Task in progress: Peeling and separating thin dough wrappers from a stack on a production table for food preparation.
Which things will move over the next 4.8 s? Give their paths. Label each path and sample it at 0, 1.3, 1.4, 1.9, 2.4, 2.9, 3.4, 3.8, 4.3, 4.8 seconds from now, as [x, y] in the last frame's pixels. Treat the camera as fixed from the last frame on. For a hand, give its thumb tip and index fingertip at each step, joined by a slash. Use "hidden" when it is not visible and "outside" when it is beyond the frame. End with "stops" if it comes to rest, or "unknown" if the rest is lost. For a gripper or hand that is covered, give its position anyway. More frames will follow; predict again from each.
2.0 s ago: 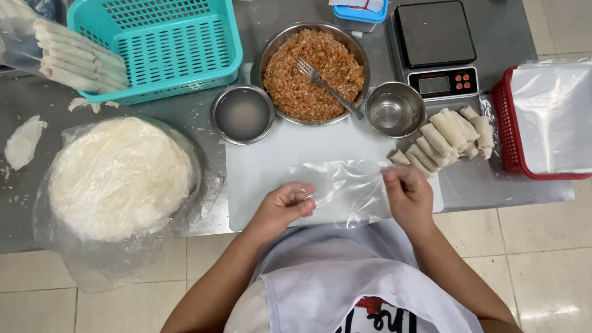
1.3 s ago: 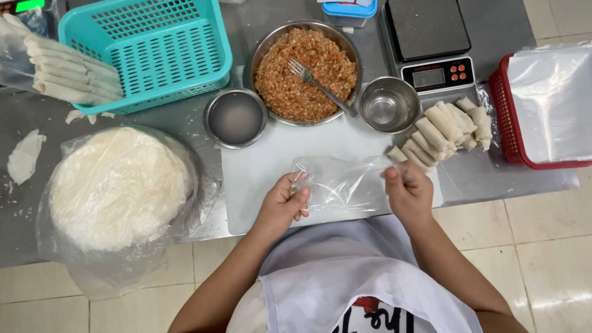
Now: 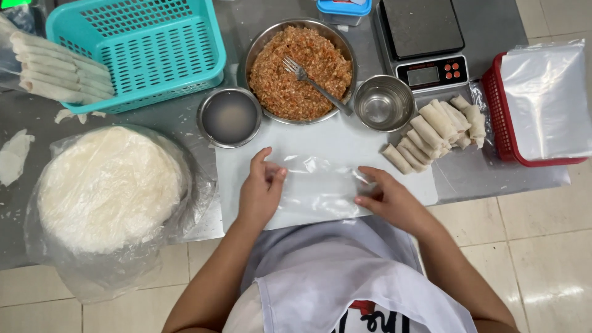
clear plastic bag: [320, 188] [311, 191] [314, 195] [302, 210] stops
bunch of white spring rolls: hidden hidden hidden hidden hidden hidden [378, 157] [336, 161] [303, 164] [309, 171]
left hand: [283, 171]/[267, 150] [281, 171]/[269, 154] [288, 166]/[281, 156] [407, 170]/[410, 168] [389, 171]/[394, 173] [397, 141]/[407, 144] [375, 169]/[381, 145] [340, 168]/[337, 145] [315, 171]/[305, 150] [322, 178]/[314, 166]
right hand: [357, 202]/[361, 171] [472, 65]/[469, 56] [460, 94]/[460, 92] [426, 125]/[444, 111] [466, 75]/[452, 50] [462, 76]/[451, 51] [411, 135]/[432, 111] [342, 179]/[354, 159] [444, 123]/[453, 122] [446, 125]/[448, 122]

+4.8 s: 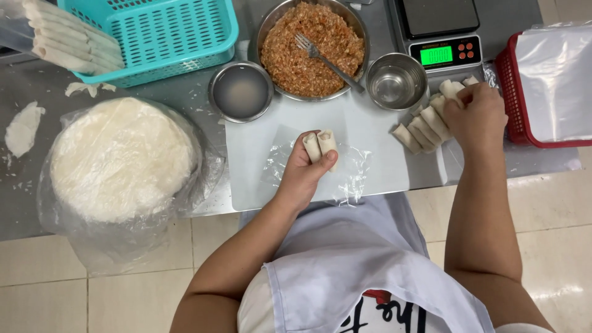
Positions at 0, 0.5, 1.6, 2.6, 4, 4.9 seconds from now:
clear plastic bag: [326, 174] [326, 174] [326, 174] [311, 160] [331, 106] [335, 112]
bunch of white spring rolls: [320, 146] [320, 146] [351, 172] [376, 169] [347, 134] [325, 118]
left hand: [334, 152]/[325, 141] [336, 155]/[326, 138] [358, 172]/[355, 159] [335, 159]/[335, 161] [386, 180]/[391, 165] [366, 128]/[320, 106]
right hand: [458, 105]/[460, 102] [458, 110]/[473, 100] [363, 193]/[370, 132] [383, 177]/[382, 161] [352, 156]/[356, 143] [332, 144]/[339, 116]

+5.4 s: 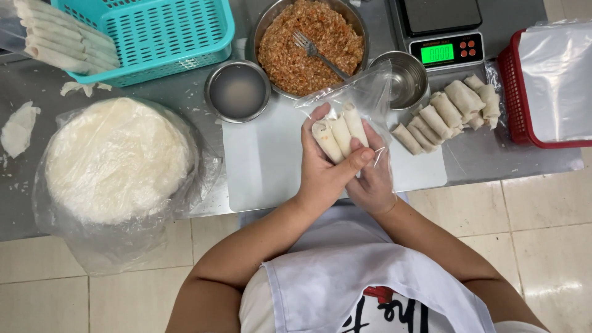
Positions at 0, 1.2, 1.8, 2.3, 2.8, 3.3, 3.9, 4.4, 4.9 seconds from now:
clear plastic bag: [348, 120] [325, 145] [331, 148] [323, 150] [316, 140] stops
bunch of white spring rolls: [339, 135] [303, 140] [288, 146] [294, 144] [298, 147] stops
bunch of white spring rolls: hidden hidden hidden hidden [436, 117] [451, 100] [492, 108] [364, 120] [350, 131]
left hand: [373, 158]/[328, 110] [328, 142]/[270, 123] [334, 161]/[307, 122] [367, 158]/[350, 120] [410, 144]/[412, 146] [411, 139]/[414, 142] [420, 113]/[425, 92] [366, 129]/[363, 99] [352, 135]/[352, 111]
right hand: [342, 160]/[354, 140] [313, 168]/[317, 131] [303, 156]/[307, 145] [422, 133]/[438, 114] [438, 123]/[445, 116] [435, 112]/[454, 84] [484, 112]/[514, 95] [384, 143]/[399, 110] [373, 152]/[375, 131]

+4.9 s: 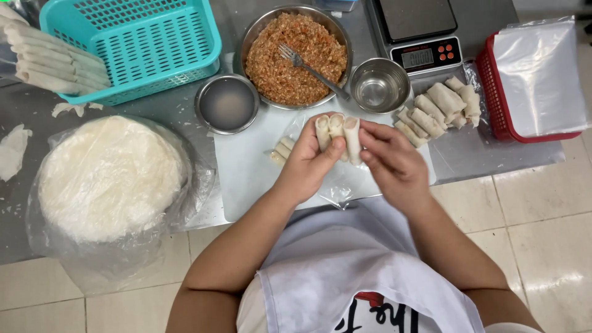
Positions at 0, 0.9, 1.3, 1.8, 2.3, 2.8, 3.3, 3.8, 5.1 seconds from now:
clear plastic bag: [301, 153] [312, 154] [313, 154] [316, 156] [319, 168] [318, 170] [311, 169] [314, 167] [308, 159]
bunch of white spring rolls: [282, 152] [282, 152] [282, 152] [282, 152] [299, 163] [295, 176] [296, 178] [297, 178] [294, 168]
bunch of white spring rolls: [338, 135] [398, 199] [385, 196] [351, 188] [334, 195] [328, 159] [317, 164] [316, 160] [300, 144]
left hand: [339, 139]/[338, 116] [351, 181]/[370, 158] [354, 187]/[359, 164] [350, 199]/[353, 193] [306, 130]/[306, 112] [290, 150]/[289, 134] [286, 152]/[279, 135] [286, 153]/[276, 133] [285, 154]/[274, 132]
right hand: [361, 155]/[361, 134] [407, 216]/[391, 186] [389, 209]/[386, 184] [353, 209]/[364, 175] [342, 210]/[342, 180] [329, 172]/[347, 138] [318, 184]/[324, 146] [336, 180]/[330, 132] [355, 139]/[335, 133]

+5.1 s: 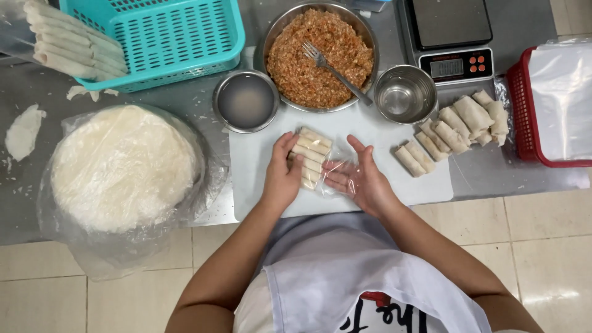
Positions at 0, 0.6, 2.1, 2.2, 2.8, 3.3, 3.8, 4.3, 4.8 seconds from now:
clear plastic bag: [322, 163] [320, 162] [455, 24] stops
bunch of white spring rolls: [307, 171] [303, 169] [429, 3] stops
bunch of white spring rolls: [314, 145] [310, 145] [460, 0] [460, 0] [460, 0] [460, 0] [460, 0] hidden hidden
bunch of white spring rolls: hidden hidden hidden hidden hidden [488, 136] [531, 26] [447, 9] [447, 9]
left hand: [299, 156]/[289, 133] [292, 159]/[282, 136] [297, 156]/[293, 137] [298, 156]/[294, 137] [298, 156]/[294, 137] [299, 158]/[293, 137] [301, 179]/[298, 161] stops
right hand: [373, 147]/[351, 138] [362, 152]/[343, 142] [470, 87]/[475, 102] [426, 128]/[437, 116] [420, 133]/[443, 117] [497, 129]/[505, 130] [533, 1]/outside outside [418, 145]/[440, 119]

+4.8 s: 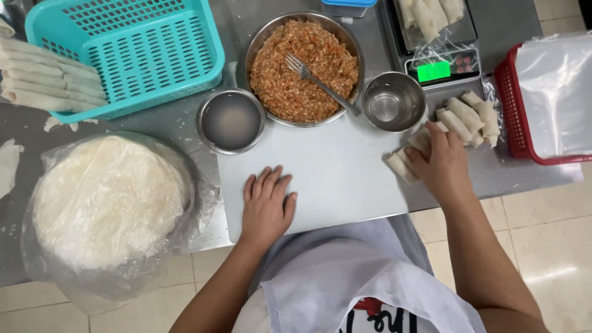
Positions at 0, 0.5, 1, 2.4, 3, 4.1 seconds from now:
bunch of white spring rolls: [420, 145] [436, 137] [405, 163] outside [452, 9] outside
single white spring roll: [400, 168] [400, 168] [400, 168] [400, 168] [410, 164] [425, 158]
right hand: [410, 151]/[430, 123] [431, 145]/[449, 131] [389, 181]/[408, 141] [428, 11]/outside [407, 159]/[410, 139] [440, 7]/outside

